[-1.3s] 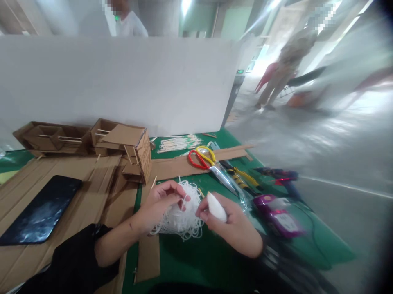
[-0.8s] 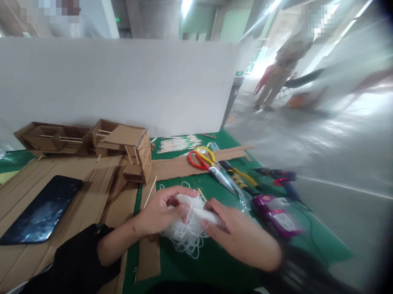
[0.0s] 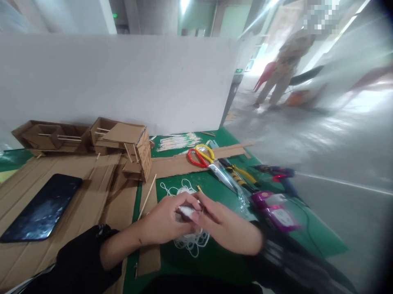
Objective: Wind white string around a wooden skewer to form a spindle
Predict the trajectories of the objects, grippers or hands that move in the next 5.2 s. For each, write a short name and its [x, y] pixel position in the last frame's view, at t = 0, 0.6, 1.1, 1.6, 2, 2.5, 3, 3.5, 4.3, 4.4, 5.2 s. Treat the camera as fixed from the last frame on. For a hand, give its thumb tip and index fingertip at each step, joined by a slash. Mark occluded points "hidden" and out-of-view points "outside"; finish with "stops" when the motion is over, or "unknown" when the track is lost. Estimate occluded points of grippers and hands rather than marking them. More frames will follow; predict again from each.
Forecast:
wooden skewer wound with white string: [189, 212] [193, 205] [194, 207] [187, 192] [175, 173] [158, 146] [157, 144] [186, 189] [201, 153] [201, 151] [211, 157]
loose pile of white string: [189, 234] [189, 234] [189, 234] [189, 234] [189, 234] [189, 234] [189, 234] [189, 234] [191, 206] [197, 211] [187, 202]
left hand: [201, 230]/[200, 212] [195, 214]/[195, 198] [192, 213]/[189, 198] [181, 196]/[176, 183] [162, 175]/[157, 163] [146, 155]/[135, 146] [140, 153]/[129, 143] [173, 195]/[170, 176] [206, 220]/[199, 215] [212, 219]/[203, 201] [206, 211]/[205, 237]
right hand: [193, 211]/[190, 210] [209, 203]/[200, 200] [209, 206]/[201, 206] [217, 199]/[210, 202] [225, 196]/[218, 197] [228, 227]/[224, 233] [227, 231]/[220, 230] [204, 204]/[197, 182] [196, 168]/[196, 158] [195, 166]/[195, 158] [209, 155]/[202, 159]

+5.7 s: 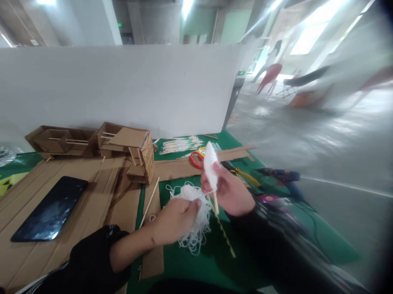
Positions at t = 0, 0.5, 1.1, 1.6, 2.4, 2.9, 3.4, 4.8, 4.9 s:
wooden skewer wound with white string: [211, 167] [215, 166] [199, 174] [193, 190] [188, 155] [174, 168] [164, 176] stops
loose pile of white string: [193, 214] [193, 223] [189, 215] [188, 221] [189, 215] stops
left hand: [201, 197]/[187, 220] [188, 191]/[200, 207] [180, 179]/[183, 197] [182, 182]/[183, 206] [182, 189]/[180, 208] [184, 194]/[183, 214] [181, 188]/[181, 207] stops
right hand: [213, 162]/[204, 165] [203, 171]/[207, 170] [203, 184]/[200, 188] [204, 194]/[198, 197] [213, 171]/[214, 172] [207, 173]/[207, 194] [196, 187]/[198, 188] [197, 187]/[197, 186] [199, 187]/[199, 187]

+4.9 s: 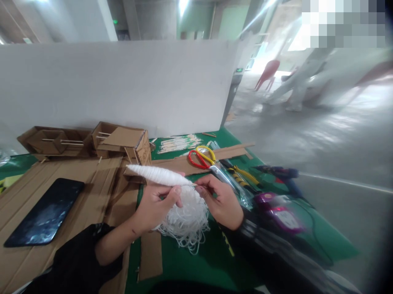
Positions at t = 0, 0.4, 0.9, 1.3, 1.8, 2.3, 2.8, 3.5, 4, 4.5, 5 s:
wooden skewer wound with white string: [161, 176] [170, 174] [176, 181] [180, 182] [183, 184] [185, 184] [186, 184] [189, 186] [189, 186] [190, 194] [200, 192]
loose pile of white string: [186, 216] [185, 216] [185, 217] [184, 218] [185, 219] [185, 220] [185, 219] [185, 220] [184, 220] [186, 227] [189, 222]
left hand: [178, 187]/[179, 205] [178, 182]/[179, 195] [187, 188]/[182, 178] [186, 190]/[176, 172] [189, 193]/[177, 178] [188, 193]/[177, 178] [188, 192]/[178, 178] [187, 191]/[178, 179] [188, 192]/[179, 180] [191, 199]/[185, 184] [182, 215]/[184, 209]
right hand: [197, 186]/[196, 187] [209, 179]/[205, 190] [214, 187]/[213, 191] [216, 195]/[215, 199] [218, 196]/[216, 195] [221, 196]/[218, 194] [222, 195]/[220, 193] [227, 192]/[223, 195] [227, 192]/[224, 196] [193, 202]/[191, 183] [191, 202]/[198, 195]

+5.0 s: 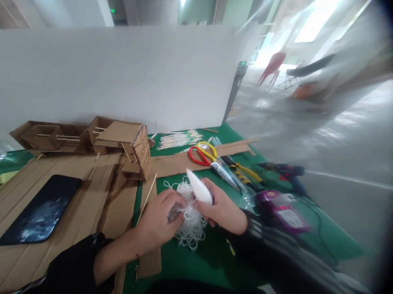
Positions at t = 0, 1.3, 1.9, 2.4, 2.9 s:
wooden skewer wound with white string: [201, 189] [213, 180] [200, 196] [206, 190] [202, 195]
loose pile of white string: [189, 220] [186, 208] [187, 219] [185, 210] [187, 222]
left hand: [182, 213]/[185, 207] [178, 250]/[182, 255] [183, 212]/[184, 209] [190, 236]/[188, 237] [185, 211]/[186, 208]
right hand: [192, 201]/[199, 193] [201, 190]/[206, 184] [186, 200]/[189, 198] [192, 194]/[197, 198] [186, 201]/[193, 201]

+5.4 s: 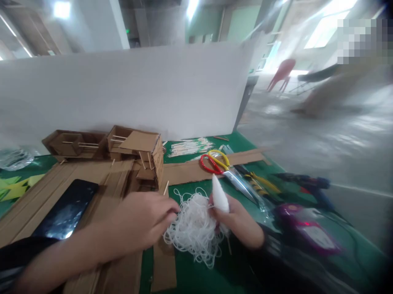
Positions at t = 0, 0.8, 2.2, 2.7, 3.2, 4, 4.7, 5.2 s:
wooden skewer wound with white string: [220, 198] [219, 199] [218, 199] [219, 200] [217, 200] [217, 202] [221, 200] [214, 206]
loose pile of white string: [194, 227] [196, 230] [194, 224] [194, 224] [194, 224] [202, 232] [202, 231] [200, 235]
left hand: [176, 215]/[176, 215] [201, 198]/[198, 200] unknown
right hand: [207, 210]/[210, 204] [202, 209]/[210, 205] [204, 208]/[208, 204] [205, 209]/[208, 204] [204, 209]/[206, 204] [207, 213]/[207, 206] [209, 208]/[209, 202] [201, 215]/[202, 208]

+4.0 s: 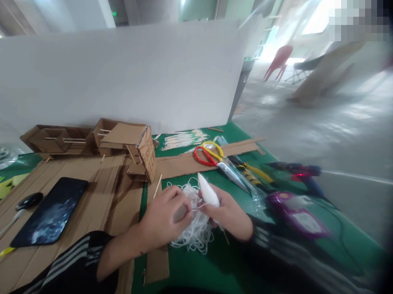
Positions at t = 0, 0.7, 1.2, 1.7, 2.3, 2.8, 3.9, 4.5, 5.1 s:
wooden skewer wound with white string: [209, 194] [213, 191] [206, 197] [205, 199] [207, 197] [206, 198] [205, 199] [207, 198] [208, 202]
left hand: [190, 211]/[188, 211] [192, 215]/[195, 213] [195, 212]/[192, 205] [184, 207]/[188, 209] [190, 212]/[193, 210] [193, 214]/[191, 214] [187, 210]/[186, 212] [186, 207]/[185, 208] [189, 208]/[188, 207]
right hand: [199, 205]/[199, 198] [201, 200]/[202, 194] [193, 208]/[195, 200] [198, 214]/[198, 204] [197, 210]/[198, 202] [195, 212]/[197, 203] [196, 213]/[198, 205] [194, 207]/[196, 200] [195, 212]/[198, 205]

